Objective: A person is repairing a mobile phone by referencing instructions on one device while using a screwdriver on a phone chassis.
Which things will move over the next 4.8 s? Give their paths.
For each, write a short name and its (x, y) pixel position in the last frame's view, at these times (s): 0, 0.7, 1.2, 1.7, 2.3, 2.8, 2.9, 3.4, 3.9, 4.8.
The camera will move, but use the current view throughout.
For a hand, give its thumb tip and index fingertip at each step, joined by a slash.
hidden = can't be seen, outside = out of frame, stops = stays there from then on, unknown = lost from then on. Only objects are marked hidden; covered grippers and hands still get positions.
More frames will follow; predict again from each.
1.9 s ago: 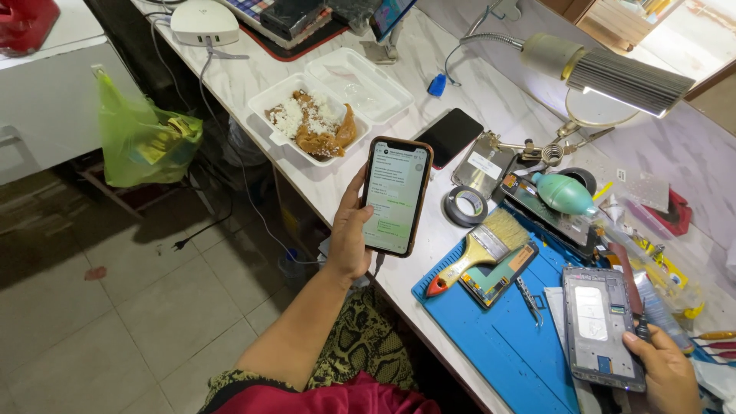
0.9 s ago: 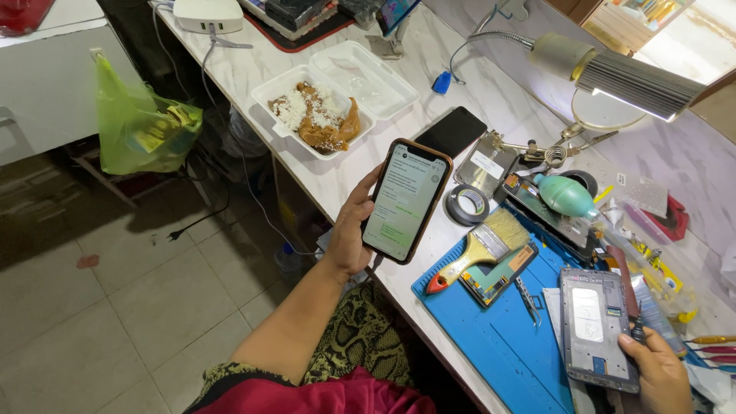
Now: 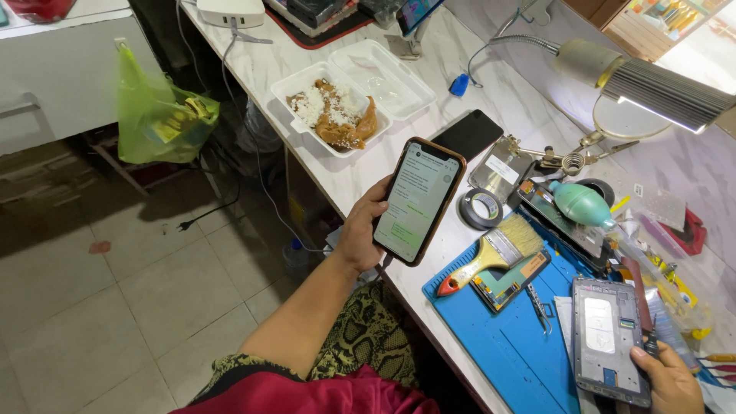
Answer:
left hand: (385, 203)/(401, 177) (387, 199)/(398, 174) (387, 207)/(400, 175) (385, 199)/(397, 174) (394, 200)/(402, 175) (392, 198)/(402, 174) (393, 198)/(402, 174) (391, 197)/(399, 173) (393, 199)/(399, 174) (400, 204)/(401, 175)

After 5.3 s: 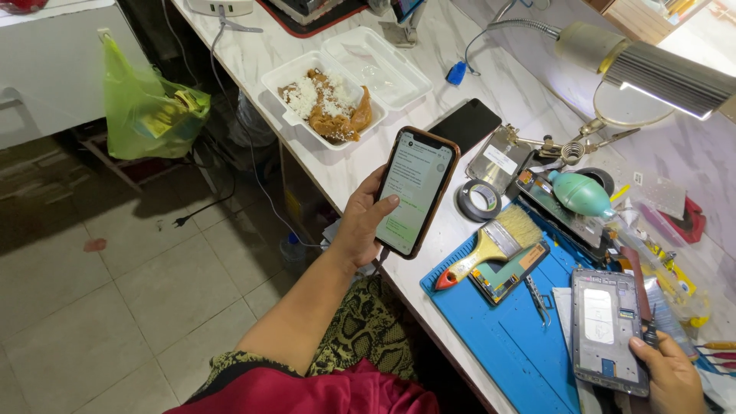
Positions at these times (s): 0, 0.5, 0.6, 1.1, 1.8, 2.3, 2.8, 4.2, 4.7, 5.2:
smartphone in brown case: (415, 192) (413, 193) (413, 193) (411, 191) (417, 193) (401, 200) (405, 191) (412, 198) stops
gray phone chassis: (608, 330) (611, 329) (611, 330) (613, 330) (633, 325) (612, 338) (621, 361) hidden (581, 393) (581, 395)
black-handled screwdriver: (649, 334) (652, 334) (652, 334) (653, 333) (677, 338) (657, 343) (663, 367) hidden (621, 392) (617, 387)
left hand: (397, 197)/(398, 168) (395, 195)/(398, 168) (395, 195)/(399, 170) (378, 182)/(397, 167) (388, 191)/(396, 169) (379, 202)/(383, 176) (387, 197)/(396, 169) (380, 205)/(392, 170) (385, 208)/(395, 173) (394, 202)/(399, 174)
right hand: (632, 335)/(631, 329) (635, 333)/(635, 334) (635, 333)/(636, 334) (637, 335)/(639, 333) (661, 341)/(661, 330) (646, 349)/(641, 338) (652, 372)/(643, 362) unknown

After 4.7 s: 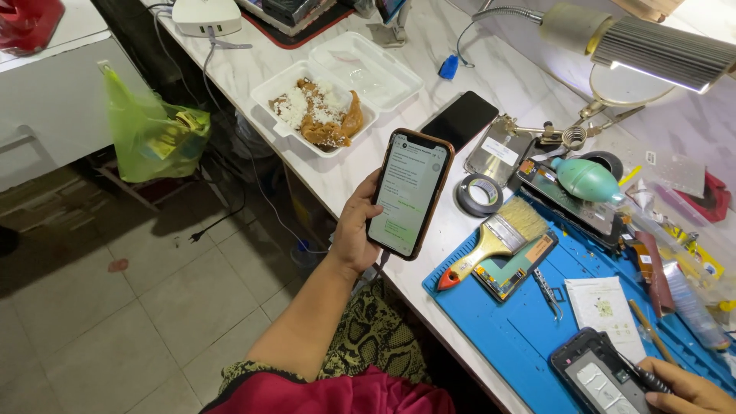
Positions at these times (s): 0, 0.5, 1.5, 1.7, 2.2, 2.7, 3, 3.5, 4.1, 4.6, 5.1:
gray phone chassis: (605, 382) (605, 383) (604, 383) (607, 384) (609, 384) (608, 385) (610, 386) (613, 398) (614, 397) (614, 394) (608, 385)
left hand: (379, 205)/(387, 169) (387, 198)/(391, 170) (365, 185)/(390, 167) (364, 185)/(389, 168) (372, 199)/(390, 170) (374, 202)/(391, 171) (373, 196)/(393, 169) (383, 207)/(389, 171) (374, 191)/(392, 169) (379, 191)/(391, 170) (379, 209)/(392, 164)
right hand: (641, 391)/(630, 384) (638, 384)/(621, 373) (638, 384)/(618, 372) (640, 385)/(620, 372) (640, 382)/(624, 374) (639, 383)/(621, 376) (640, 383)/(624, 373) (634, 382)/(621, 366) (634, 379)/(616, 366) (636, 380)/(617, 363) (633, 379)/(620, 375)

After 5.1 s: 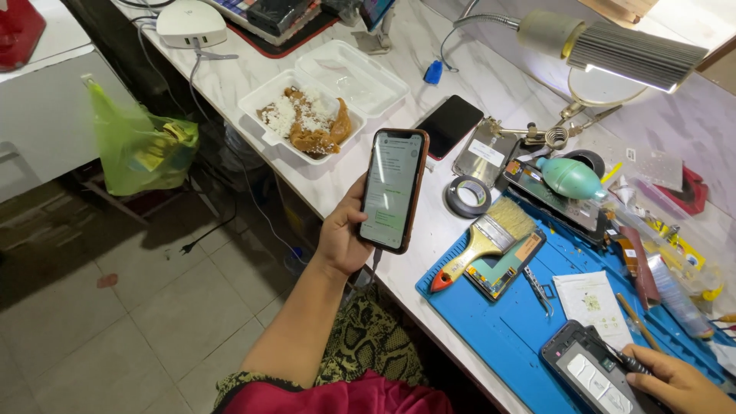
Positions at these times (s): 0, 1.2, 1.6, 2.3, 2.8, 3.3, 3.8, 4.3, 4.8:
smartphone in brown case: (393, 190) (385, 220) (385, 226) (385, 228) (391, 229) (394, 228) (404, 237) stops
gray phone chassis: (598, 377) (599, 367) (596, 362) (596, 362) (597, 365) (599, 368) (598, 391) stops
left hand: (368, 213)/(379, 168) (349, 182)/(398, 184) (350, 183)/(399, 189) (354, 183)/(398, 188) (363, 186)/(403, 194) (361, 184)/(397, 191) (402, 187)/(398, 165) (420, 190)/(400, 152) (381, 215)/(396, 200)
right hand: (622, 370)/(609, 367) (631, 375)/(616, 367) (627, 372)/(625, 371) (627, 371)/(623, 371) (631, 373)/(618, 369) (630, 373)/(612, 362) (619, 368)/(609, 376) stops

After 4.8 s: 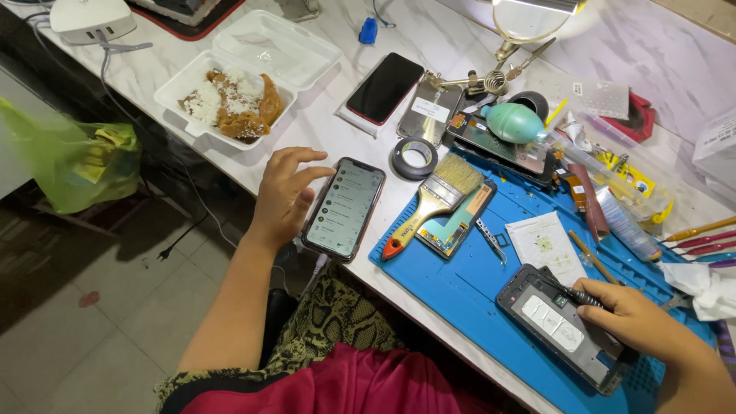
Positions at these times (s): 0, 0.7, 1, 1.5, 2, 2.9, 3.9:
gray phone chassis: (562, 328) (564, 330) (563, 332) (561, 330) (562, 331) (561, 328) (566, 272)
black-handled screwdriver: (583, 298) (586, 300) (583, 301) (584, 299) (584, 300) (583, 296) (620, 268)
left hand: (312, 192)/(335, 173) (284, 214)/(306, 228) (298, 247)/(324, 247) (312, 222)/(334, 204) (333, 217)/(348, 207) (320, 272)/(331, 233) (535, 270)/(537, 230)
right hand: (578, 306)/(569, 312) (579, 307)/(568, 307) (580, 307)/(566, 303) (578, 306)/(563, 305) (578, 307)/(565, 303) (578, 306)/(570, 310) (604, 277)/(595, 266)

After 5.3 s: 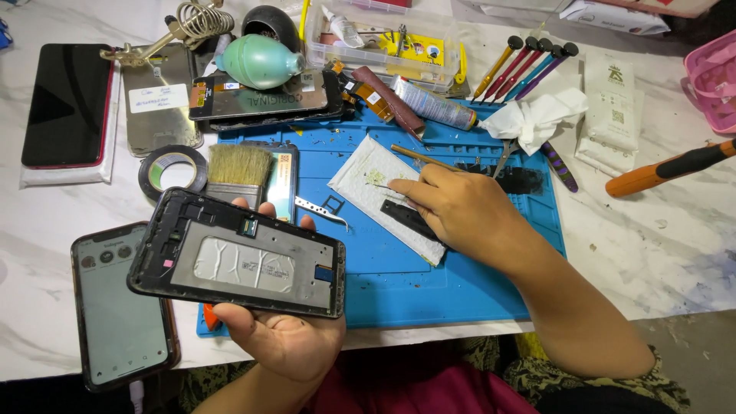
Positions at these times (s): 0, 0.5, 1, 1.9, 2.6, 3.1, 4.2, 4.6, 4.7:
gray phone chassis: (239, 255) (241, 252) (281, 241) (347, 255) (351, 256) (359, 253) stops
black-handled screwdriver: (397, 192) (389, 190) (388, 190) (375, 232) (379, 231) (381, 239) stops
left hand: (217, 310)/(212, 222) (217, 302)/(220, 218) (267, 257)/(226, 212) (346, 236)/(355, 236) (358, 238)/(356, 238) (339, 240)/(346, 235) stops
right hand: (416, 202)/(393, 185) (410, 197)/(386, 185) (407, 202)/(384, 185) (396, 254)/(369, 229) (394, 248)/(366, 231) (399, 248)/(369, 237) stops

